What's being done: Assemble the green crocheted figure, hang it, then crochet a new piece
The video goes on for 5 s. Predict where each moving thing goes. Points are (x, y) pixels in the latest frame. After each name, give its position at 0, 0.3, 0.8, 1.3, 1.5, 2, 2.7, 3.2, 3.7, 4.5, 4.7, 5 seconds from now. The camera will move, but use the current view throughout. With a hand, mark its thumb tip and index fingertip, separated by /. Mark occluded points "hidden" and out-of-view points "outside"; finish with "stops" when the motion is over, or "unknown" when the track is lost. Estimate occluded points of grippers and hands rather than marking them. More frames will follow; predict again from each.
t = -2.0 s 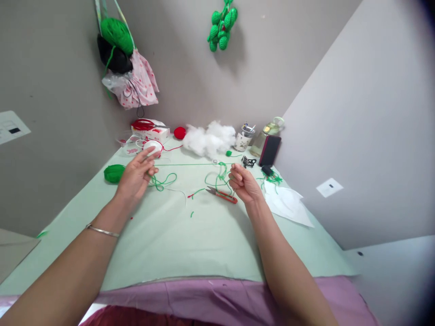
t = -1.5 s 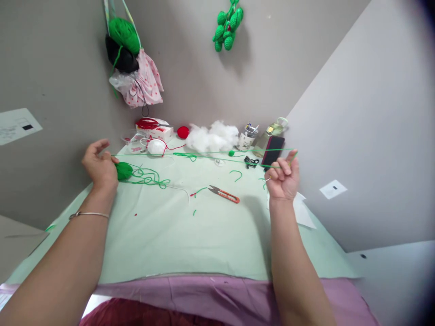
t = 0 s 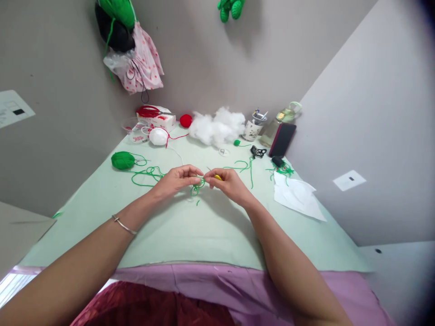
left hand: (203, 179)/(203, 177) (203, 179)/(201, 173) (204, 180)/(202, 175) (200, 169)/(200, 172) (202, 175)/(200, 174) (202, 177)/(199, 180) stops
right hand: (206, 179)/(204, 183) (207, 180)/(205, 184) (212, 170)/(214, 176) (207, 174)/(209, 180) (204, 176)/(207, 182) (207, 172)/(205, 175) (206, 179)/(207, 182) stops

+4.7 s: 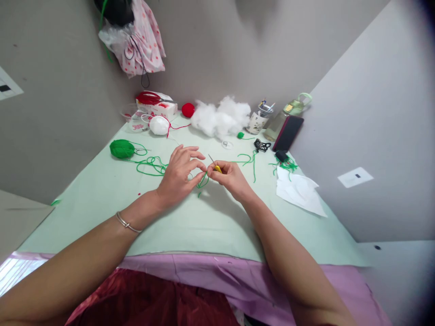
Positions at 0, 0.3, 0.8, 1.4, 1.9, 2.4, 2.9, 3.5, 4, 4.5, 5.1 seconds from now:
yellow crochet hook: (218, 168) (218, 168) (220, 166) (219, 167) (218, 169) (218, 170) (218, 169) (220, 167) (225, 162) (229, 162) (220, 170)
left hand: (203, 171)/(206, 173) (204, 172)/(206, 174) (204, 170)/(204, 168) (202, 171)/(204, 172) (203, 172)/(204, 173) (204, 171)/(205, 172) (204, 172)/(204, 174) (204, 170)/(201, 170) (205, 165)/(199, 166) (206, 166)/(200, 167) (207, 167)/(202, 171)
right hand: (208, 173)/(209, 177) (207, 173)/(210, 176) (211, 172)/(212, 173) (209, 171)/(211, 174) (210, 174)/(211, 176) (209, 175)/(210, 177) (208, 174)/(210, 176) (211, 171)/(212, 173) (217, 164)/(213, 161) (221, 163)/(216, 158) (207, 170)/(207, 174)

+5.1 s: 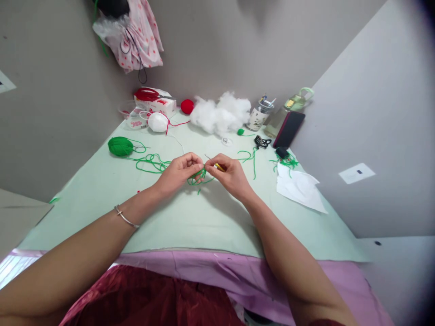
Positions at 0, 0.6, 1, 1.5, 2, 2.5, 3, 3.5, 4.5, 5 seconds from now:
yellow crochet hook: (220, 167) (221, 163) (224, 168) (289, 147) (262, 152) (228, 161) (236, 157) (260, 152) (249, 152) (243, 152)
long green yarn strand: (202, 172) (207, 169) (206, 167) (210, 155) (196, 158) (203, 167) (204, 164) (205, 157) (199, 171) (189, 139)
left hand: (206, 164)/(201, 167) (209, 168)/(204, 169) (205, 168)/(201, 170) (193, 157)/(187, 160) (196, 156)/(188, 159) (201, 154)/(205, 167) (199, 153)/(207, 159) (197, 152)/(206, 156) (179, 140)/(185, 138) (148, 119)/(147, 133)
right hand: (206, 166)/(207, 171) (208, 165)/(211, 168) (215, 164)/(215, 164) (276, 142)/(275, 140) (246, 151)/(247, 148) (215, 161)/(215, 169) (223, 154)/(222, 162) (255, 136)/(252, 143) (263, 134)/(259, 139) (230, 153)/(229, 159)

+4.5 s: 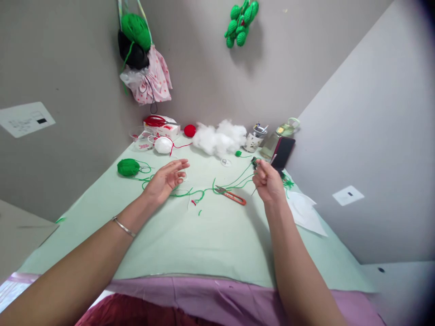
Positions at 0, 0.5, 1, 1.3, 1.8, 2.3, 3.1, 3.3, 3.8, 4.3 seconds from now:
yellow crochet hook: (246, 176) (241, 176) (221, 188) (234, 178) (223, 186) (200, 218) (203, 200) (239, 181) (210, 195) (229, 182)
long green yarn strand: (200, 192) (193, 163) (207, 191) (189, 165) (206, 185) (188, 183) (185, 182) (189, 175) (191, 177) (194, 181)
left hand: (183, 164)/(189, 162) (158, 146)/(156, 157) (205, 185)/(202, 188) (155, 146)/(157, 154) (203, 182)/(200, 188) (188, 166)/(184, 177) (189, 168)/(186, 177) (188, 167)/(186, 177) (190, 171)/(187, 179) (194, 174)/(190, 181)
right hand: (258, 160)/(255, 163) (229, 176)/(229, 182) (211, 190)/(212, 195) (223, 177)/(223, 183) (211, 187)/(211, 194) (197, 220)/(198, 222) (198, 205)/(197, 209) (225, 185)/(225, 192) (202, 197)/(198, 200) (219, 184)/(216, 188)

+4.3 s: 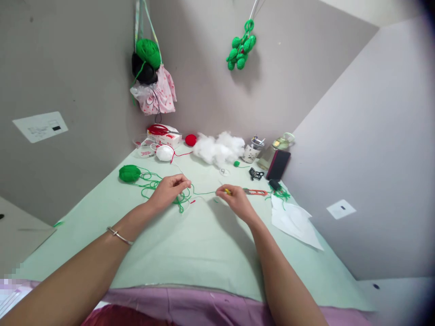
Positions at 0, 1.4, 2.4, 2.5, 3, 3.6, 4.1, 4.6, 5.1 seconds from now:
yellow crochet hook: (227, 191) (212, 199) (223, 195) (224, 191) (222, 199) (214, 195) (228, 192) (233, 189) (222, 195)
long green yarn strand: (193, 189) (194, 195) (200, 190) (200, 190) (203, 189) (199, 185) (204, 187) (209, 188) (202, 192)
left hand: (194, 183)/(189, 189) (197, 180)/(198, 197) (204, 190)/(205, 184) (206, 193)/(208, 185) (209, 200)/(210, 185) (202, 187)/(203, 182) (207, 195)/(208, 181) (208, 195)/(212, 201) (206, 191)/(209, 193)
right hand: (218, 193)/(215, 197) (201, 199)/(203, 208) (225, 179)/(213, 189) (231, 176)/(216, 186) (218, 183)/(209, 194) (209, 192)/(205, 196) (207, 193)/(206, 195) (215, 186)/(214, 190) (204, 201)/(205, 204)

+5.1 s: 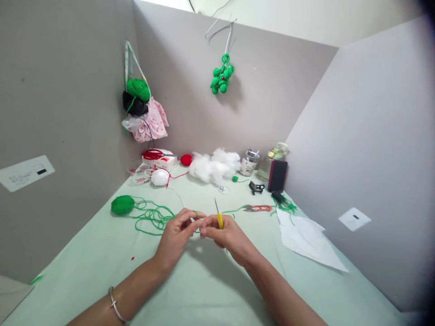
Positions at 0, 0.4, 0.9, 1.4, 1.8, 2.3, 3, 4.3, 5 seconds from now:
yellow crochet hook: (220, 221) (225, 218) (227, 214) (226, 217) (225, 218) (233, 215) (213, 248) (227, 211) (228, 211)
left hand: (203, 218)/(206, 220) (204, 220)/(204, 223) (204, 220)/(206, 221) (207, 224)/(207, 224) (208, 224)/(206, 225) (200, 215)/(196, 210) (199, 217)/(197, 212) (202, 220)/(202, 212) (204, 222)/(205, 219)
right hand: (201, 230)/(203, 233) (204, 221)/(205, 223) (206, 219)/(208, 218) (203, 220)/(207, 221) (203, 220)/(207, 221) (230, 205)/(216, 216) (205, 229)/(197, 224) (216, 210)/(213, 217) (215, 211)/(211, 215)

